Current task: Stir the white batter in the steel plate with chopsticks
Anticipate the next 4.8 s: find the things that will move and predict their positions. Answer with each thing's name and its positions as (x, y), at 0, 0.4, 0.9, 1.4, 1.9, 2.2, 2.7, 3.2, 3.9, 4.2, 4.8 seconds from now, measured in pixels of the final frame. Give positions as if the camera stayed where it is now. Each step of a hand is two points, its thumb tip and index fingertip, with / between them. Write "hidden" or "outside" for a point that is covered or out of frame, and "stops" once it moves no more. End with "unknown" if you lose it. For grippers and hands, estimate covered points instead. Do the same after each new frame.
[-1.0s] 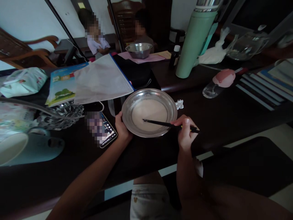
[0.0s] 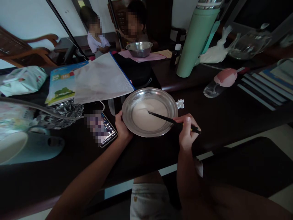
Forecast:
pair of black chopsticks: (174, 122) (174, 125) (166, 122) (174, 122) (169, 123) (172, 124) (168, 120) (175, 122) (173, 121) (170, 120) (166, 124)
right hand: (185, 117)/(174, 125) (189, 118)/(175, 126) (176, 118)/(169, 126) (185, 117)/(173, 124) (180, 118)/(169, 125) (185, 118)/(173, 126) (177, 117)/(169, 123) (186, 117)/(174, 124) (183, 117)/(172, 122) (180, 117)/(170, 123) (178, 118)/(168, 126)

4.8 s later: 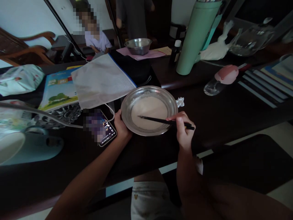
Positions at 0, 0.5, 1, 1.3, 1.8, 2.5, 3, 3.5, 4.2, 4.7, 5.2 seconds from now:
pair of black chopsticks: (167, 122) (173, 120) (167, 122) (171, 123) (168, 119) (168, 119) (174, 122) (166, 122) (166, 122) (172, 120) (169, 122)
right hand: (178, 116)/(169, 124) (184, 115)/(172, 122) (179, 116)/(169, 123) (183, 116)/(172, 123) (176, 116)/(167, 122) (176, 116)/(168, 122) (185, 115)/(172, 123) (175, 117)/(167, 124) (176, 117)/(167, 124) (181, 116)/(171, 122) (178, 116)/(168, 123)

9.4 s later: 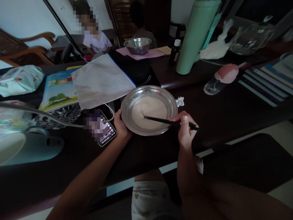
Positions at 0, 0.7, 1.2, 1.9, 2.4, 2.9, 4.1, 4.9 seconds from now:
pair of black chopsticks: (171, 122) (171, 122) (166, 120) (166, 120) (169, 118) (169, 122) (165, 119) (168, 119)
right hand: (182, 116)/(171, 123) (182, 115)/(170, 123) (173, 116)/(165, 122) (174, 116)/(165, 123) (177, 115)/(168, 121) (178, 115)/(168, 123) (172, 117)/(164, 122) (175, 115)/(167, 121)

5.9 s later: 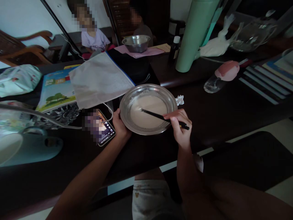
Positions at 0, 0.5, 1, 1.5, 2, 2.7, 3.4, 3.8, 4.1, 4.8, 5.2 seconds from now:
pair of black chopsticks: (165, 119) (171, 120) (164, 121) (168, 118) (167, 122) (166, 122) (166, 122) (165, 120) stops
right hand: (172, 116)/(164, 123) (179, 115)/(168, 122) (174, 116)/(165, 123) (176, 115)/(167, 121) (178, 115)/(167, 123) (176, 116)/(166, 122) (175, 116)/(166, 124) (172, 116)/(164, 123) stops

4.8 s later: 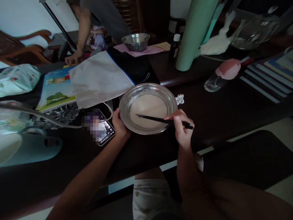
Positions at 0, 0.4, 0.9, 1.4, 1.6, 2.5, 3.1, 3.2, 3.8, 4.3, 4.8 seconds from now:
pair of black chopsticks: (165, 121) (165, 119) (171, 119) (166, 121) (169, 118) (164, 120) (168, 121) (165, 120) (169, 121) (166, 119) (172, 120)
right hand: (174, 115)/(165, 122) (172, 115)/(164, 121) (179, 114)/(168, 120) (176, 115)/(165, 122) (177, 114)/(167, 120) (173, 115)/(164, 123) (177, 115)/(167, 122) (172, 115)/(164, 122) (179, 114)/(168, 122) (173, 115)/(165, 122) (181, 114)/(169, 121)

